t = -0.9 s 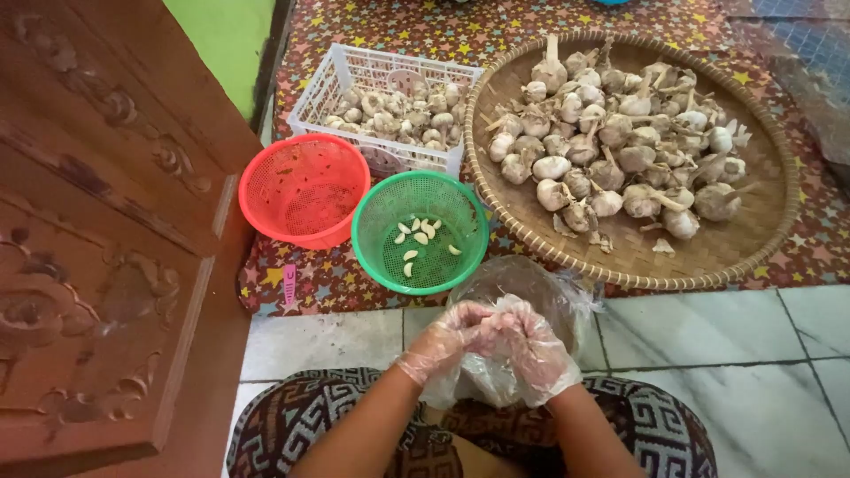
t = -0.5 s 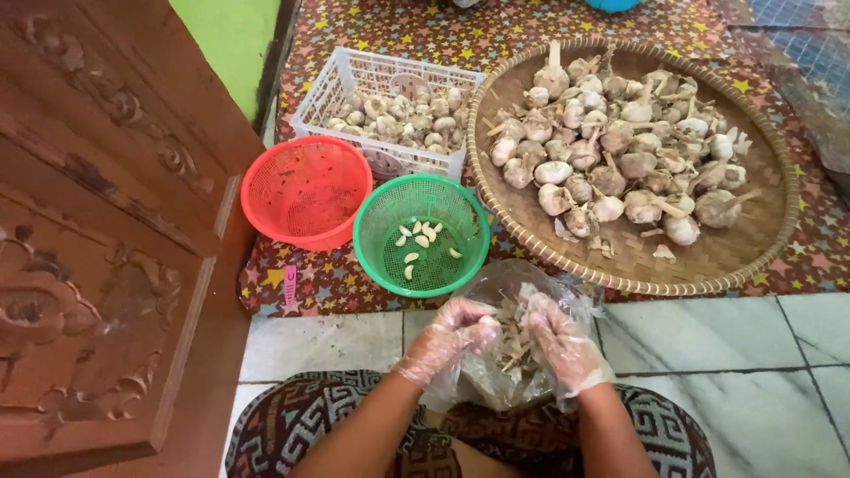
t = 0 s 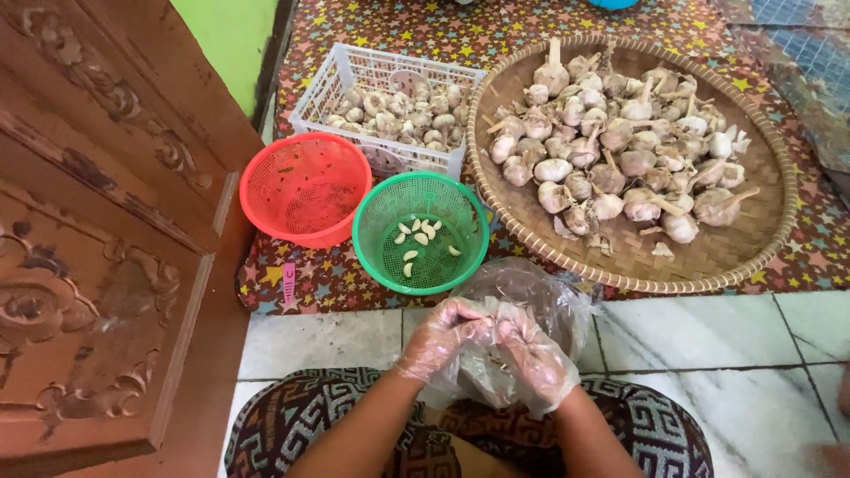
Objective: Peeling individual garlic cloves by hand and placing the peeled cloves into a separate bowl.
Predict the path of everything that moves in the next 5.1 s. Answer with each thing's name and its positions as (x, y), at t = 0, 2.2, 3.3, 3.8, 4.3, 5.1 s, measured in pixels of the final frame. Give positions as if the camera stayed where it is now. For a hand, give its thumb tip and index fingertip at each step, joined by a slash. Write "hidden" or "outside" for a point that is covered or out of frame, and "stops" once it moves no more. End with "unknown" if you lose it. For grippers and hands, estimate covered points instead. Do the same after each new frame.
left hand: (482, 325)/(478, 316) (494, 335)/(486, 331) (501, 334)/(495, 339) (494, 331)/(496, 322) (501, 329)/(504, 313) (488, 329)/(493, 304)
right hand: (506, 334)/(496, 317) (521, 329)/(508, 325) (534, 343)/(521, 339) (529, 330)/(495, 339) (565, 333)/(506, 338) (515, 328)/(511, 317)

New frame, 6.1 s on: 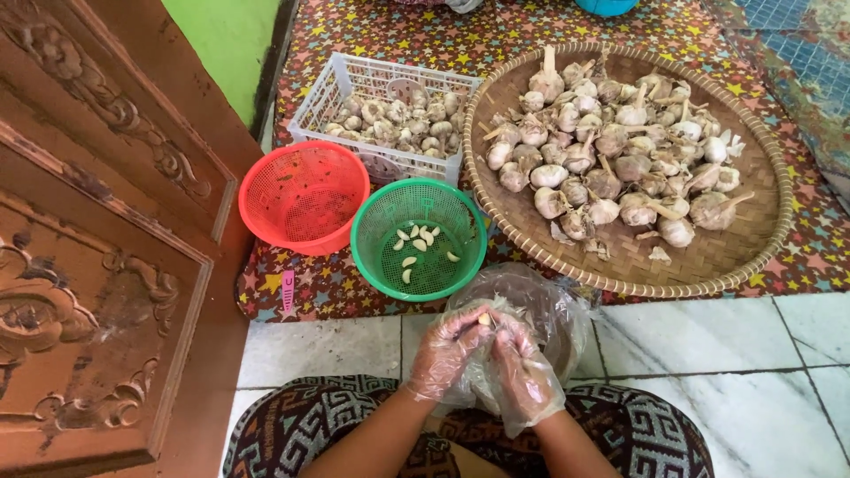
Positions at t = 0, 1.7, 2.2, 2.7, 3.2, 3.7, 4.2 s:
right hand: (509, 337)/(489, 311) (536, 320)/(510, 323) (522, 337)/(494, 321) (520, 348)/(505, 333) (552, 325)/(514, 308) (512, 344)/(492, 314) (530, 331)/(502, 312)

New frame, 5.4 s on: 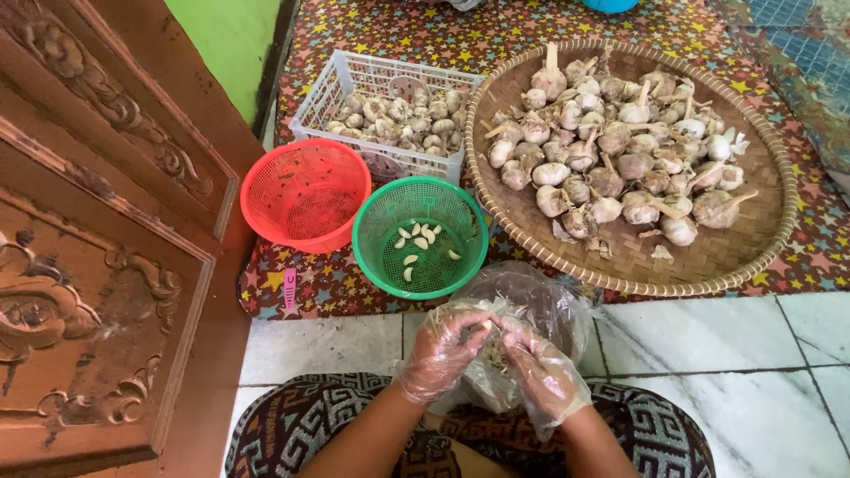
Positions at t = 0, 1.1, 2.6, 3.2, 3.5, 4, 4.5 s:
garlic clove: (486, 324) (482, 318) (482, 318) (477, 313) (469, 306) (483, 322) (482, 318)
left hand: (488, 328)/(492, 318) (482, 330)/(484, 309) (483, 325)/(479, 317) (481, 326)/(484, 306) (470, 317)/(475, 301) (484, 336)/(492, 310) (483, 329)/(496, 307)
right hand: (506, 344)/(494, 315) (527, 321)/(506, 301) (526, 329)/(491, 312) (531, 328)/(509, 307) (569, 327)/(547, 303) (508, 346)/(498, 318) (534, 347)/(508, 325)

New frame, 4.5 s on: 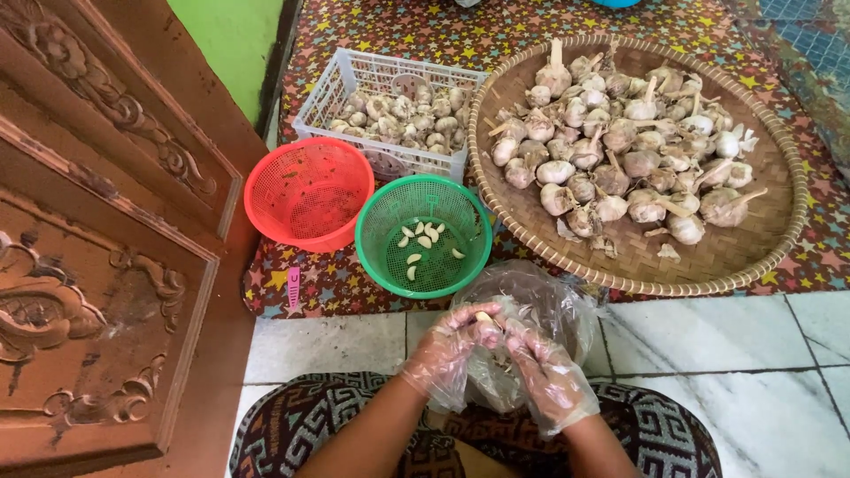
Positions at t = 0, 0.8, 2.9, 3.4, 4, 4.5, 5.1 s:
garlic clove: (485, 319) (484, 322) (473, 313) (489, 320) (485, 320) (410, 257) (410, 257)
small knife with pink handle: hidden hidden hidden (511, 336) hidden hidden (558, 351)
left hand: (486, 330)/(499, 308) (489, 333)/(482, 316) (471, 317)/(471, 309) (494, 335)/(489, 318) (492, 331)/(484, 316) (409, 271)/(390, 273) (397, 289)/(386, 300)
right hand: (537, 348)/(512, 326) (514, 342)/(497, 314) (537, 319)/(535, 327) (536, 327)/(519, 329) (516, 341)/(508, 338) (530, 343)/(528, 325) (490, 338)/(499, 328)

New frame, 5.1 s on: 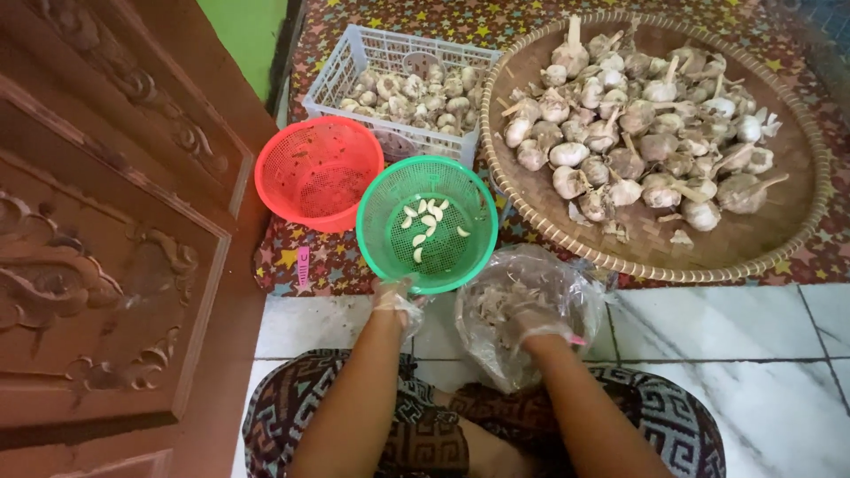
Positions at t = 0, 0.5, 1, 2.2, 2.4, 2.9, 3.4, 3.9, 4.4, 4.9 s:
garlic clove: hidden hidden hidden (486, 303) (488, 302) (488, 299) (492, 296) (497, 291) (482, 285) (483, 298)
small knife with pink handle: (564, 335) (553, 332) (543, 329) hidden hidden hidden hidden hidden hidden hidden
left hand: (405, 270)/(394, 281) (472, 323)/(468, 331) (463, 340)/(455, 344) (484, 299)/(485, 295) (478, 298)/(483, 292) (479, 298)/(483, 293) (480, 298)/(480, 297) (485, 305)/(493, 286) (474, 294)/(476, 278) (477, 291)/(480, 285)
right hand: (497, 320)/(506, 311) (508, 305)/(524, 304) (508, 289)/(522, 287) (516, 310)/(521, 301) (498, 311)/(503, 299) (509, 336)/(506, 326) (500, 327)/(502, 326) (500, 310)/(503, 306) (518, 304)/(506, 282) (491, 326)/(490, 312)

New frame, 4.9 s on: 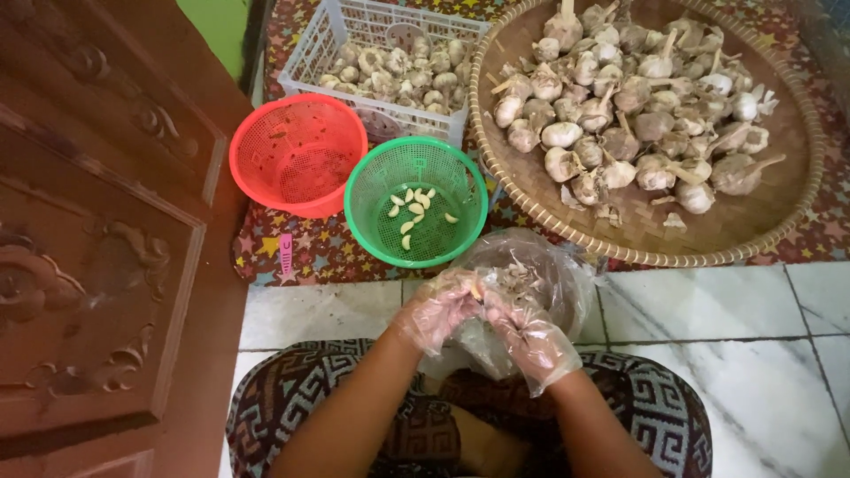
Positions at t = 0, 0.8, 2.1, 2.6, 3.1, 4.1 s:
left hand: (471, 283)/(474, 277) (483, 294)/(493, 272) (475, 282)/(469, 275) (485, 294)/(481, 282) stops
right hand: (486, 319)/(484, 304) (514, 311)/(507, 302) (496, 308)/(486, 289) (508, 295)/(504, 286) (538, 288)/(533, 271) (517, 292)/(514, 318)

